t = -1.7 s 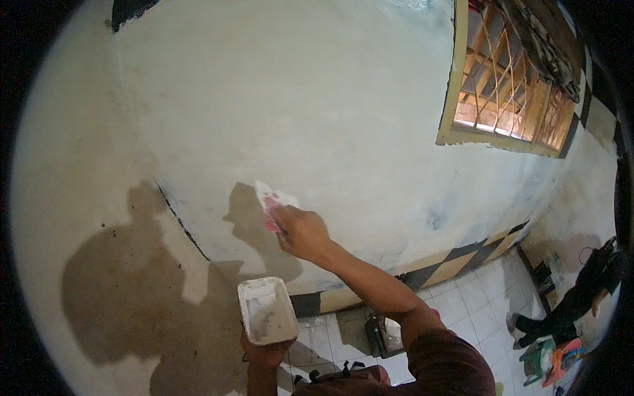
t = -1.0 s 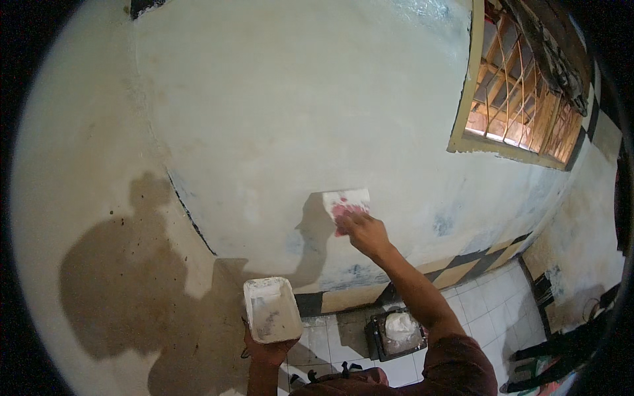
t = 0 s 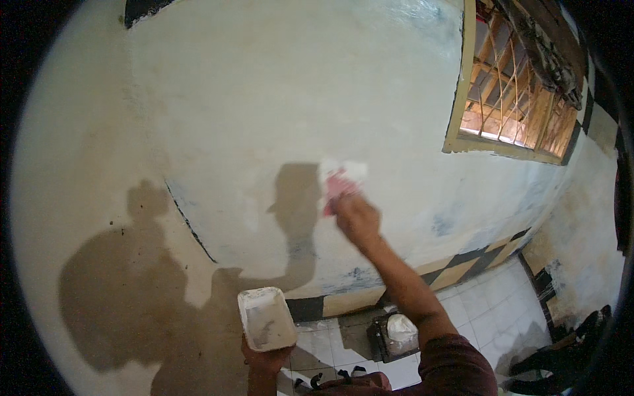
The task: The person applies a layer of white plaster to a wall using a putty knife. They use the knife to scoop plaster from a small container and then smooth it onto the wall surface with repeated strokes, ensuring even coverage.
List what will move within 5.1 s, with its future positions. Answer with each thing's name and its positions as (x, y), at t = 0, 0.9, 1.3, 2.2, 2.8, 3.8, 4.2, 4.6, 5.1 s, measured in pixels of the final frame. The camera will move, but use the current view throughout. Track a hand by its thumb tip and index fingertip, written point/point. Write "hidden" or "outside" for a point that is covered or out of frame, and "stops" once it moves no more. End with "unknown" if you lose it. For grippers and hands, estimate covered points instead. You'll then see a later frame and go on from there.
red putty knife: (342, 184) (431, 148) (283, 239) (427, 200) (431, 176) (470, 192) (372, 199) (418, 231) (403, 283)
white rectangular plaster container: (266, 319) (287, 312) (296, 309) (346, 302) (357, 301) (351, 300) (356, 301) (374, 299) (376, 278)
left hand: (245, 327)/(266, 311) (263, 316)/(290, 304) (272, 314)/(296, 301) (328, 311)/(343, 296) (341, 309)/(355, 293) (331, 309)/(350, 293) (338, 311)/(356, 295) (367, 309)/(370, 295) (355, 285)/(375, 275)
right hand: (339, 208)/(338, 206) (418, 157)/(423, 153) (293, 256)/(291, 247) (424, 214)/(423, 213) (423, 187)/(425, 176) (465, 196)/(468, 202) (371, 219)/(369, 209) (423, 239)/(421, 231) (416, 278)/(411, 275)

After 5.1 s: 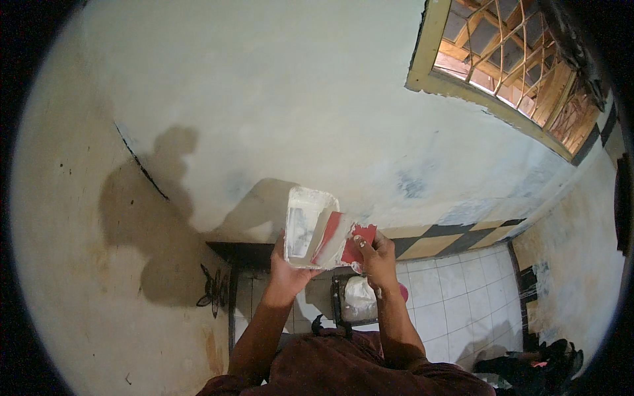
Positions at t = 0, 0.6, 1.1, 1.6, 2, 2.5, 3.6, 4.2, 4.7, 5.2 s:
red putty knife: (343, 241) (342, 236) (364, 252) (388, 249) (393, 239) (394, 240) (379, 247) (381, 245) (447, 157) (417, 131)
white rectangular plaster container: (310, 228) (315, 230) (346, 245) (349, 243) (346, 241) (344, 240) (333, 245) (331, 248) (304, 258) (281, 272)
left hand: (284, 232)/(310, 224) (286, 228)/(308, 224) (324, 236)/(339, 238) (322, 239)/(349, 241) (318, 239)/(346, 238) (316, 236)/(344, 236) (307, 243)/(336, 245) (306, 246)/(334, 245) (275, 260)/(302, 251) (255, 274)/(280, 260)
right hand: (359, 238)/(355, 232) (352, 231)/(353, 228) (375, 248)/(375, 243) (403, 254)/(398, 252) (405, 250)/(403, 241) (391, 257)/(394, 249) (378, 264)/(381, 252) (380, 261)/(382, 248) (431, 162)/(440, 159) (405, 148)/(411, 148)

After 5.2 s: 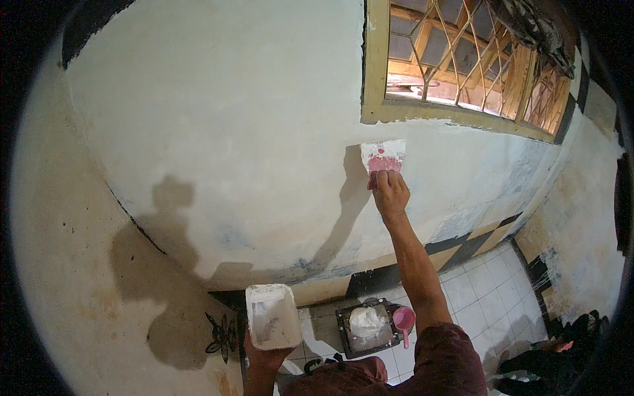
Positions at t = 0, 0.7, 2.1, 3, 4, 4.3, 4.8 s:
red putty knife: (383, 161) (426, 154) (334, 168) (257, 156) (359, 161) (329, 112) (215, 156)
white rectangular plaster container: (272, 317) (273, 314) (249, 319) (196, 315) (204, 310) stops
left hand: (248, 321)/(271, 306) (261, 324)/(275, 307) (226, 325)/(249, 310) (182, 322)/(197, 307) (181, 312)/(203, 303) stops
right hand: (374, 180)/(379, 179) (424, 172)/(429, 158) (339, 189)/(331, 181) (256, 178)/(259, 170) (354, 168)/(356, 152) (319, 133)/(323, 132) (225, 176)/(214, 161)

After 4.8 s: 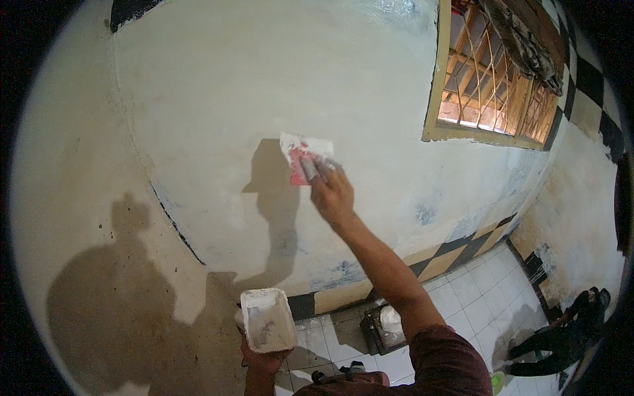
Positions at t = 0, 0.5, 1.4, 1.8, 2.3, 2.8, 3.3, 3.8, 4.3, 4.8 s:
red putty knife: (305, 158) (352, 204) (243, 174) (316, 193) (418, 141) (220, 184) (321, 192) (332, 172) (384, 204) (393, 189)
white rectangular plaster container: (267, 320) (265, 317) (252, 325) (259, 320) (275, 315) (257, 328) (262, 322) (269, 315) (287, 311) (287, 309)
left hand: (244, 327)/(268, 313) (243, 324)/(265, 310) (232, 334)/(251, 318) (238, 328)/(258, 314) (248, 322)/(270, 310) (232, 335)/(256, 320) (237, 328)/(259, 312) (245, 322)/(269, 309) (264, 317)/(287, 304) (260, 313)/(284, 302)
right hand: (312, 179)/(307, 163) (365, 220)/(362, 206) (259, 202)/(254, 188) (331, 209)/(318, 194) (406, 156)/(408, 153) (234, 203)/(231, 191) (334, 204)/(320, 190) (348, 186)/(335, 173) (390, 211)/(389, 208) (389, 191)/(389, 186)

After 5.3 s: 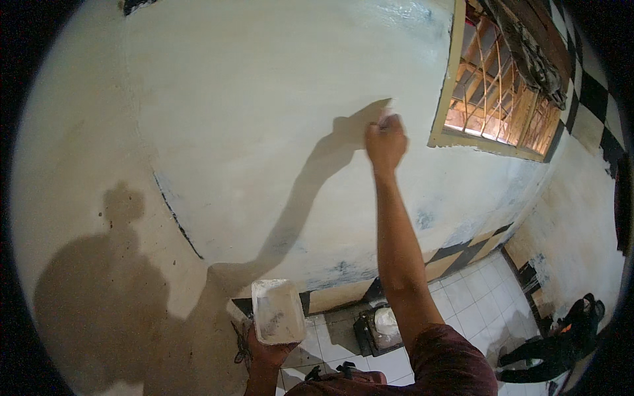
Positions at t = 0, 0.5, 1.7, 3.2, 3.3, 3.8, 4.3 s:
red putty knife: (386, 117) (278, 227) (316, 253) (336, 217) (337, 222) (320, 246) (338, 237)
white rectangular plaster container: (278, 312) (259, 302) (295, 278) (289, 277) (288, 277) (298, 276) (295, 276)
left hand: (250, 317)/(275, 304) (236, 313)/(255, 295) (268, 287)/(291, 273) (261, 284)/(285, 271) (261, 285)/(285, 273) (269, 284)/(296, 274) (267, 285)/(292, 272)
right hand: (369, 125)/(377, 126) (281, 229)/(280, 224) (318, 273)/(325, 265) (345, 205)/(338, 210) (345, 213)/(337, 216) (331, 253)/(335, 249) (343, 246)/(341, 241)

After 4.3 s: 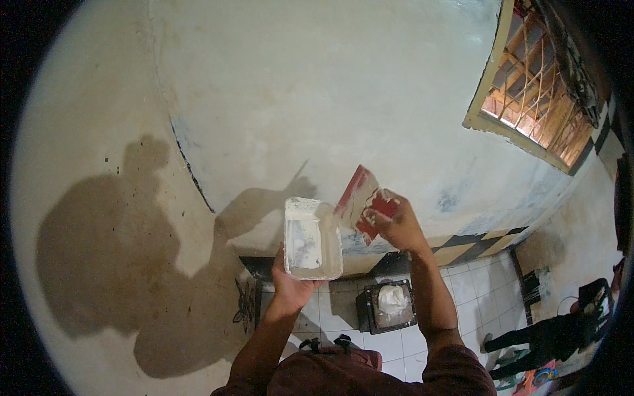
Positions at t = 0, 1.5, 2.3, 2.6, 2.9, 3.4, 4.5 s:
red putty knife: (365, 204) (344, 242) (372, 236) (371, 241) (377, 233) (355, 218) (340, 106)
white rectangular plaster container: (313, 240) (325, 239) (343, 248) (344, 252) (340, 252) (268, 241) (247, 260)
left hand: (282, 245)/(310, 235) (300, 245)/(315, 238) (317, 253)/(332, 246) (318, 258)/(334, 250) (313, 261)/(331, 252) (245, 257)/(265, 237) (221, 268)/(245, 256)
right hand: (369, 215)/(367, 209) (354, 227)/(353, 233) (390, 240)/(385, 234) (389, 243)/(384, 245) (393, 237)/(387, 232) (368, 223)/(363, 216) (329, 129)/(335, 108)

